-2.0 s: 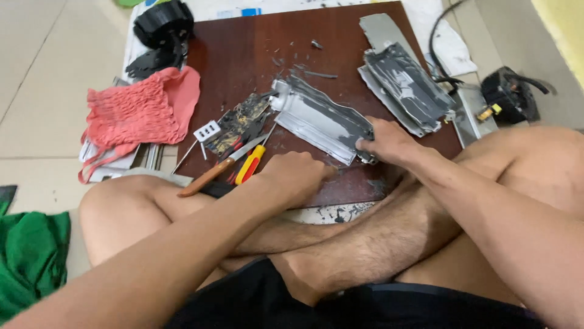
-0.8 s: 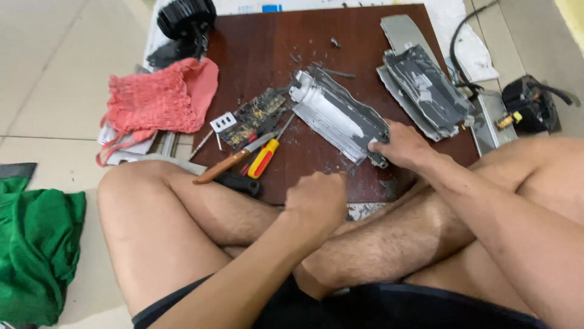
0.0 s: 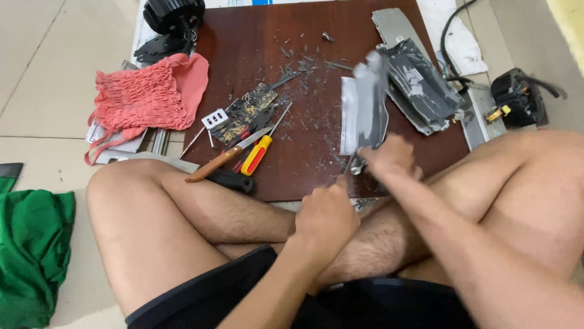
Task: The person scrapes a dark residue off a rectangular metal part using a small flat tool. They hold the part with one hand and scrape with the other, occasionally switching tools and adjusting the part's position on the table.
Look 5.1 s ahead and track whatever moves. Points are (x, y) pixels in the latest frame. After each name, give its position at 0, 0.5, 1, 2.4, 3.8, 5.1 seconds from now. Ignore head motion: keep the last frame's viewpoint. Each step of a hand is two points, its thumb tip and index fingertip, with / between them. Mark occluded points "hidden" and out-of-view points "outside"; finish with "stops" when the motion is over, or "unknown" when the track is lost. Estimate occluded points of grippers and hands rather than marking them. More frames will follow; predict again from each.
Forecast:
left hand: (348, 209)/(340, 185) (334, 199)/(328, 189) (342, 200)/(337, 181) (342, 193)/(339, 171) (345, 185)/(340, 162) (348, 143)/(343, 127)

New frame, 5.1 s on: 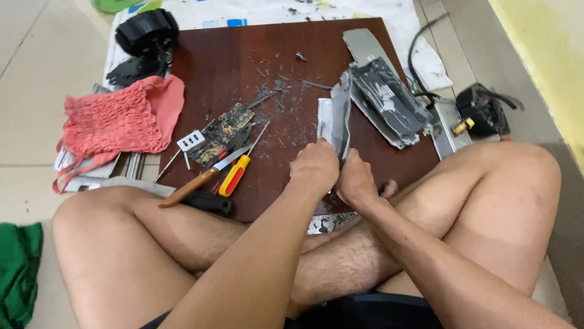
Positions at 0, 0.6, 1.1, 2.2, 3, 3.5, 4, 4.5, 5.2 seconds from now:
blue-handled screwdriver: hidden hidden hidden (322, 179) hidden hidden hidden hidden (291, 178)
wooden-handled knife: (204, 177) (204, 177) (204, 177) (204, 177) (204, 177) (204, 177) (204, 177) (204, 177) (190, 180)
left hand: (324, 158)/(318, 143) (320, 164)/(317, 143) (326, 220)/(314, 183) (333, 210)/(322, 186) (340, 198)/(324, 175) (332, 203)/(320, 175) (325, 198)/(317, 181) (310, 209)/(302, 178) (232, 156)/(227, 150)
right hand: (342, 168)/(348, 164) (338, 168)/(347, 165) (340, 169)/(352, 165) (340, 163)/(349, 158) (339, 160)/(352, 156) (341, 162)/(352, 158) (338, 168)/(348, 164) (341, 169)/(353, 164) (359, 167)/(364, 158)

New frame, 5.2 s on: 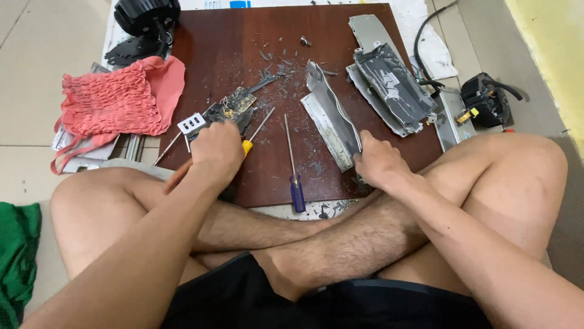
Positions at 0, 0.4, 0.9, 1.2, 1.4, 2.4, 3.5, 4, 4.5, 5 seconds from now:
wooden-handled knife: (190, 165) (268, 169) hidden hidden hidden hidden (272, 214) (270, 231) (271, 233) (274, 234)
left hand: (231, 142)/(226, 136) (303, 152)/(299, 155) (324, 169)/(322, 170) (318, 171)/(319, 172) (314, 170)/(314, 171) (317, 174)/(316, 174) (318, 180)/(314, 182) (320, 177)/(311, 186) stops
right hand: (361, 154)/(365, 146) (359, 157)/(361, 149) (357, 153)/(360, 144) (354, 155)/(362, 142) (350, 155)/(358, 146) (348, 159)/(355, 152) stops

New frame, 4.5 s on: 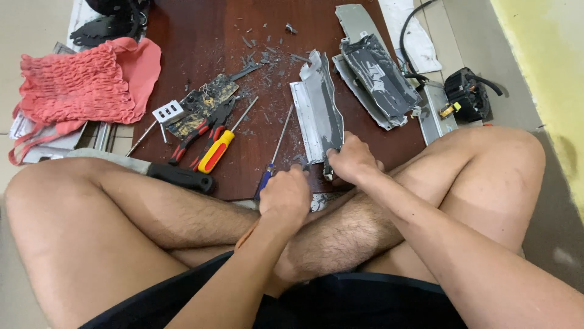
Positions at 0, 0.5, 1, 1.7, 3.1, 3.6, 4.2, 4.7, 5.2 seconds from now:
wooden-handled knife: (250, 231) (253, 232) (249, 237) (252, 230) (246, 218) (238, 215) (239, 216) (233, 224) (235, 223)
left hand: (304, 175)/(295, 181) (307, 171)/(297, 179) (307, 176)/(299, 185) (310, 172)/(302, 180) (303, 177)/(294, 180) (300, 169)/(298, 168) stops

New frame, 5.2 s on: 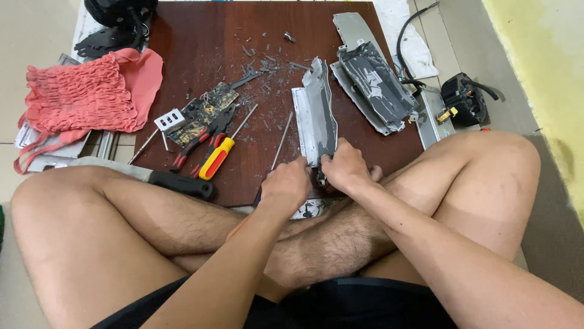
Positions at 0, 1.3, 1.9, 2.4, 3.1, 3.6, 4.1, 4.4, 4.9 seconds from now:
wooden-handled knife: (239, 227) (244, 227) hidden hidden (256, 220) (248, 232) hidden hidden hidden

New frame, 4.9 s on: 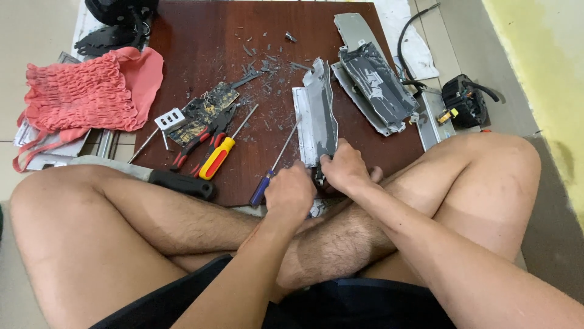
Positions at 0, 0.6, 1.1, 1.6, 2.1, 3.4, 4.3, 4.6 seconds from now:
bent gray metal plate with dark residue: (315, 115) (315, 115) (315, 116) (313, 114) (316, 114) (317, 114) (309, 125) (310, 123)
wooden-handled knife: hidden (258, 231) hidden hidden hidden (239, 234) (241, 159) (246, 165)
left hand: (306, 174)/(301, 177) (306, 172)/(302, 178) (304, 173)/(300, 176) (302, 172)/(299, 176) (298, 175)/(293, 182) (300, 173)/(295, 179) (291, 152)/(292, 156) (293, 161)/(297, 164)

